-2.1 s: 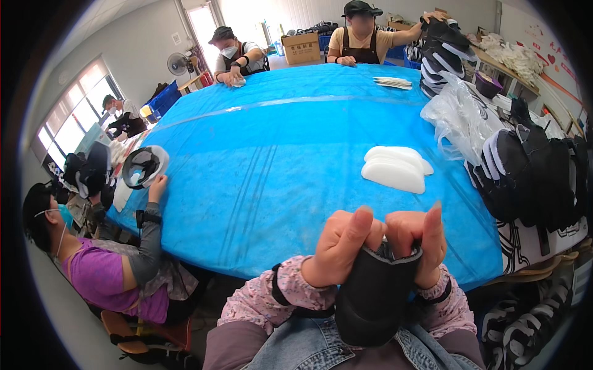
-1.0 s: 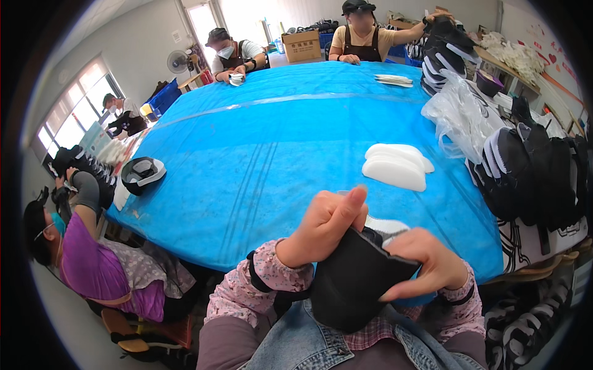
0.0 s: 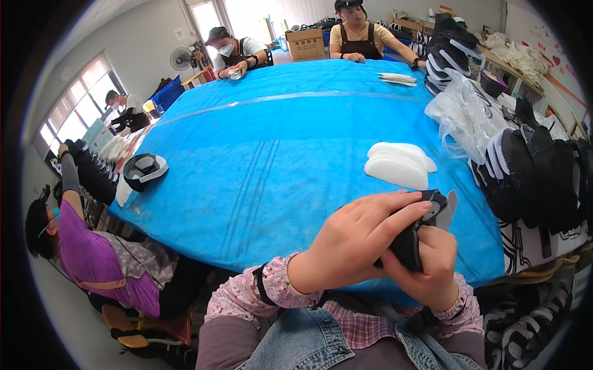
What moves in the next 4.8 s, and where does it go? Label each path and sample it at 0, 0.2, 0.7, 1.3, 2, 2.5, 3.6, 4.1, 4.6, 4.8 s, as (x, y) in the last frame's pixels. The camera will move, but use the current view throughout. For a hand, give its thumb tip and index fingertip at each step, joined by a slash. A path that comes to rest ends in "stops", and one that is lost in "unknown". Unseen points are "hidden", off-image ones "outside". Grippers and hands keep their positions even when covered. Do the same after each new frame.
black shoe upper: (410, 231) (408, 231) (362, 249) (413, 183) (432, 178) (433, 180) (431, 178) (430, 179) (428, 183) (421, 184)
left hand: (400, 246)/(423, 203) (401, 262)/(421, 205) (364, 176)/(357, 211) (415, 190)/(401, 209) (427, 231)/(436, 232) (394, 164)/(405, 127) (415, 211)/(426, 206) (417, 212)/(423, 204) (421, 223)/(427, 213) (422, 246)/(432, 242)
right hand: (381, 249)/(396, 247) (380, 248)/(398, 245) (369, 240)/(397, 232) (415, 219)/(446, 209) (448, 217)/(458, 205) (437, 214)/(462, 204) (430, 209)/(453, 203) (426, 209)/(451, 201) stops

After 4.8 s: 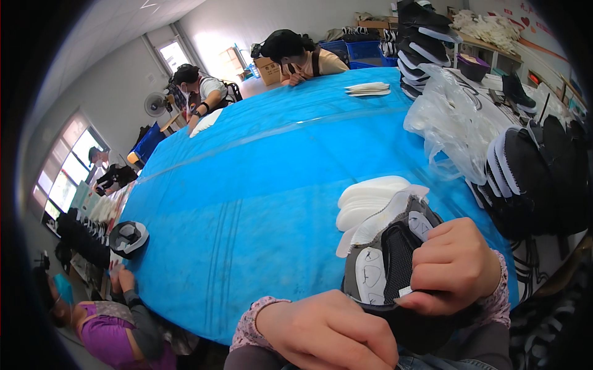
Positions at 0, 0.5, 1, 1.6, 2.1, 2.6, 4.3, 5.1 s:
black shoe upper: (394, 268) (392, 295) (357, 319) (371, 309) (411, 258) (439, 249) (394, 259) (371, 264)
left hand: outside outside (323, 329)/(337, 310) (331, 294)/(341, 309) (246, 366)/(223, 313) (331, 313)/(268, 234) (362, 252)/(365, 261) (366, 261)/(354, 275)
right hand: (397, 300)/(436, 283) (402, 304)/(436, 297) (387, 279)/(389, 287) (430, 281)/(423, 299) (487, 241)/(473, 255) (490, 227)/(495, 243) (429, 244)/(444, 260) (373, 274)/(412, 274)

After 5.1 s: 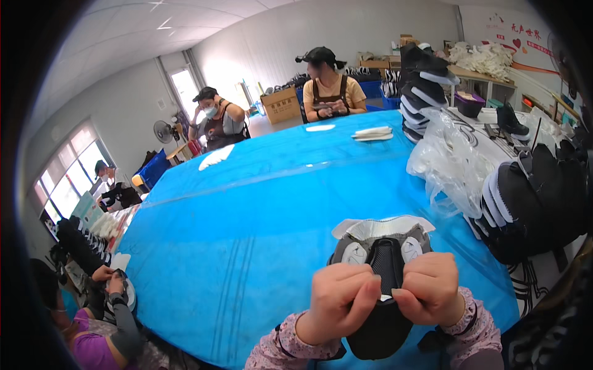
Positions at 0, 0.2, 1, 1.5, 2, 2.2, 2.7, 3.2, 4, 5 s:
black shoe upper: (383, 282) (380, 285) (367, 289) (375, 326) (365, 311) (368, 279) (397, 244) (399, 261) (380, 326) (375, 333)
left hand: (380, 278)/(367, 294) (371, 278)/(358, 297) (341, 279)/(336, 298) (337, 270)/(351, 319) (312, 263)/(333, 301) (340, 260)/(347, 223) (398, 283)/(384, 202) (401, 297)/(395, 216) (385, 320)/(372, 320) (324, 278)/(353, 329)
right hand: (385, 290)/(417, 289) (398, 278)/(413, 284) (378, 330)/(404, 301) (412, 319)/(417, 319) (393, 354)/(395, 334) (396, 322)/(400, 305) (376, 274)/(414, 268) (377, 296)/(416, 284) (398, 305)/(406, 308) (415, 277)/(405, 300)

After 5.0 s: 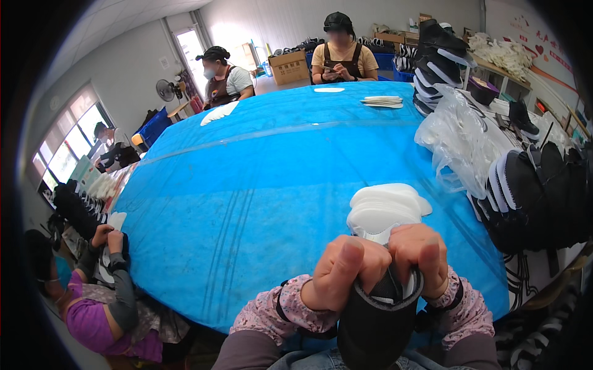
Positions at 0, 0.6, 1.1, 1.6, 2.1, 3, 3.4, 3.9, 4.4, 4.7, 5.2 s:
black shoe upper: (380, 305) (378, 297) (361, 273) (403, 261) (586, 183) (566, 146) (560, 153) (563, 151) (571, 168) (563, 166) (563, 166)
left hand: (335, 238)/(355, 299) (315, 224)/(347, 286) (363, 240)/(352, 261) (212, 276)/(273, 258) (186, 294)/(244, 281) (291, 312)/(308, 297) (329, 353)/(331, 344) (321, 346)/(326, 339) (324, 328)/(325, 313) (328, 251)/(335, 251) (321, 223)/(327, 226)
right hand: (426, 248)/(409, 274) (410, 238)/(405, 263) (375, 315)/(402, 287) (475, 269)/(464, 258) unknown

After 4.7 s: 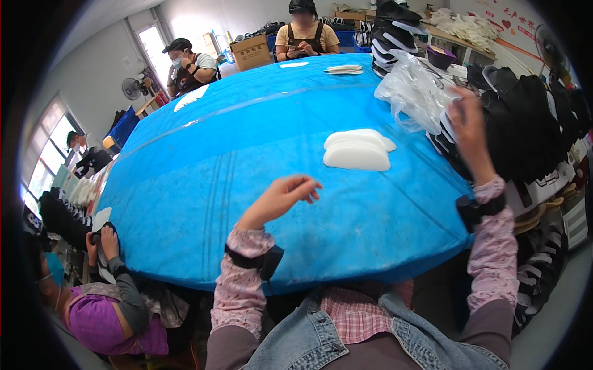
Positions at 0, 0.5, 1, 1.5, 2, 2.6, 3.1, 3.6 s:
left hand: (312, 182)/(318, 186) (301, 173)/(306, 177) (303, 180)/(308, 183) stops
right hand: (448, 104)/(448, 89) (364, 165)/(371, 143) (364, 173)/(375, 142) (361, 172)/(365, 145) (363, 173)/(365, 148) (366, 167)/(369, 153) (363, 170)/(365, 148) (362, 172)/(365, 150)

